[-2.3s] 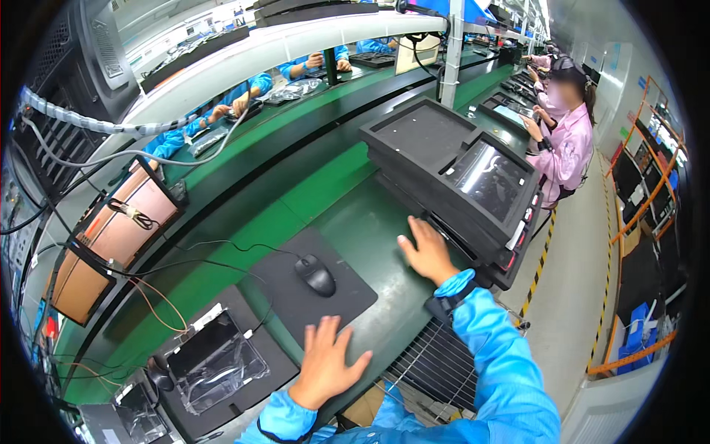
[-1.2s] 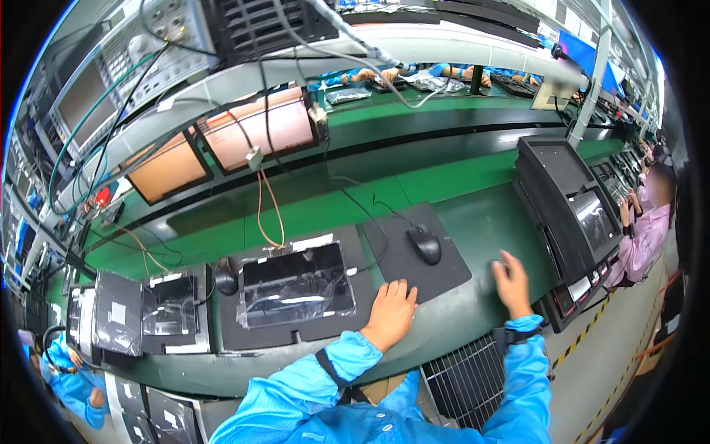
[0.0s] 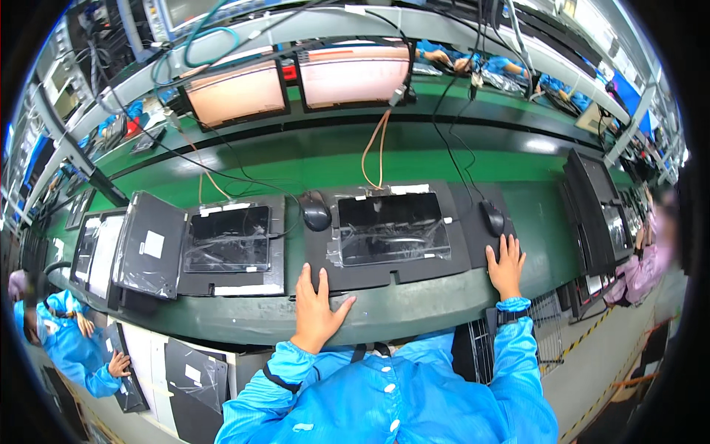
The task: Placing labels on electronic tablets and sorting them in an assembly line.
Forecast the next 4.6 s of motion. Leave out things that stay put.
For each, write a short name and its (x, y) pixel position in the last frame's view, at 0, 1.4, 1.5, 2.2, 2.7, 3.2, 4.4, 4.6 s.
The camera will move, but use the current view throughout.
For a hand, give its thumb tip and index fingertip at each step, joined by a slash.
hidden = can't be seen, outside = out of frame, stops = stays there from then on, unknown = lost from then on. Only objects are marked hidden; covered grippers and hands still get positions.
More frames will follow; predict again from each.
dark tablet in protective film: (393, 229) (393, 229) (393, 229) (393, 237) (198, 430) (207, 427) stops
left hand: (351, 300)/(324, 270) (348, 299)/(332, 269) (359, 299)/(345, 268) (385, 263)/(387, 236) (193, 435)/(195, 431) (131, 286)/(115, 280) (141, 241)/(123, 243) (135, 241)/(127, 242)
right hand: (490, 250)/(505, 236) (441, 253)/(444, 241) (449, 242)/(451, 228) (477, 195)/(478, 179) (459, 229)/(462, 215) (483, 217)/(495, 199) (491, 215)/(499, 199) (486, 223)/(493, 205)

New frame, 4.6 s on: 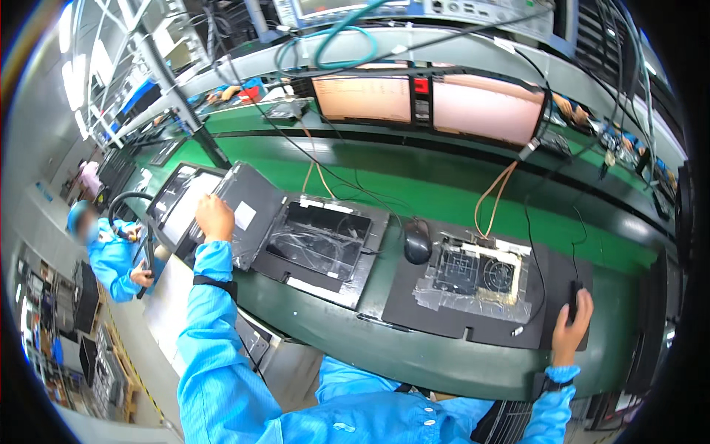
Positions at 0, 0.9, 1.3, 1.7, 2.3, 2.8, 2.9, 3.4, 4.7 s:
dark tablet in protective film: (244, 213) (247, 213) (237, 205) (370, 347) (368, 305) (377, 308) (375, 310) (376, 317) (484, 281)
black cable with silver plug: (518, 331) (520, 330) (515, 338) (524, 341) (518, 332) (462, 347) (459, 348) (456, 358) (538, 292)
left hand: (225, 205)/(216, 203) (242, 201)/(222, 194) (230, 220)/(222, 209) (335, 363)/(339, 361) (336, 320)/(344, 317) (346, 326)/(358, 314) (346, 327)/(358, 314) (352, 330)/(361, 319) (446, 326)/(438, 280)
right hand: (567, 308)/(580, 291) (516, 336)/(527, 313) (507, 342)/(515, 323) (406, 362)/(391, 339) (519, 339)/(522, 324) (452, 350)/(453, 337) (450, 351)/(451, 338) (452, 356)/(452, 349) (513, 331)/(524, 305)

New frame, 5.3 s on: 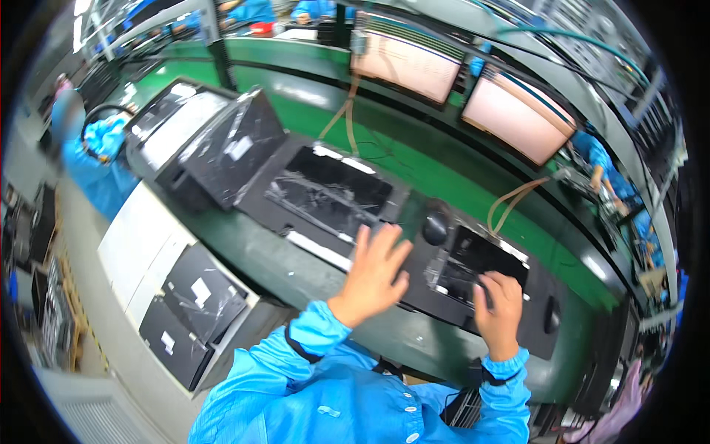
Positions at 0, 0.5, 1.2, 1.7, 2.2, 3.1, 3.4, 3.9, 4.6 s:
dark tablet in protective film: (330, 193) (329, 187) (239, 131) stops
dark tablet in protective film: (617, 385) (617, 385) (617, 385) (617, 385) (621, 388) (621, 383) (619, 386) (621, 391) (589, 369)
left hand: (401, 279)/(403, 242) (341, 227)/(346, 199) (217, 132)/(215, 123) (199, 145)/(178, 140) (370, 280)/(364, 275) (382, 285)/(373, 281) (378, 282)/(368, 279) (374, 281)/(365, 278) (493, 408)/(525, 349)
right hand: (476, 289)/(483, 278) (384, 210)/(394, 200) (417, 218)/(434, 201) (491, 290)/(513, 270) (608, 364)/(615, 360) (617, 363)/(617, 365) (607, 370)/(612, 368) (621, 365)/(616, 374) (653, 313)/(616, 320)

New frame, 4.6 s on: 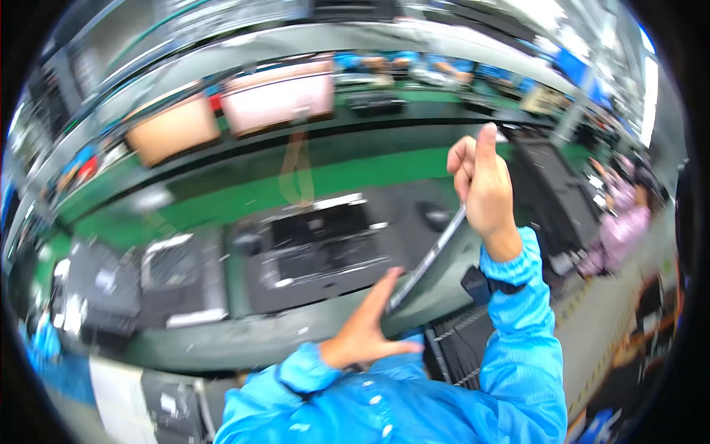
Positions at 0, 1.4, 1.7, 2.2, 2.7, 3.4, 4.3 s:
dark tablet in protective film: (430, 258) (185, 380) (188, 385) (197, 380) (164, 307) (175, 274) (176, 276)
black cable with silver plug: hidden (197, 351) (196, 359) (204, 354) (213, 275) hidden hidden
left hand: (410, 344)/(390, 275) (198, 403)/(196, 397) (202, 405)/(200, 402) (206, 398)/(203, 393) (136, 300)/(120, 290) (181, 305)/(152, 288) outside
right hand: (496, 123)/(457, 174) (210, 339)/(195, 337) (206, 351)/(192, 354) (214, 347)/(205, 348) (207, 292)/(204, 291) (219, 301)/(226, 282) (176, 412)/(175, 407)

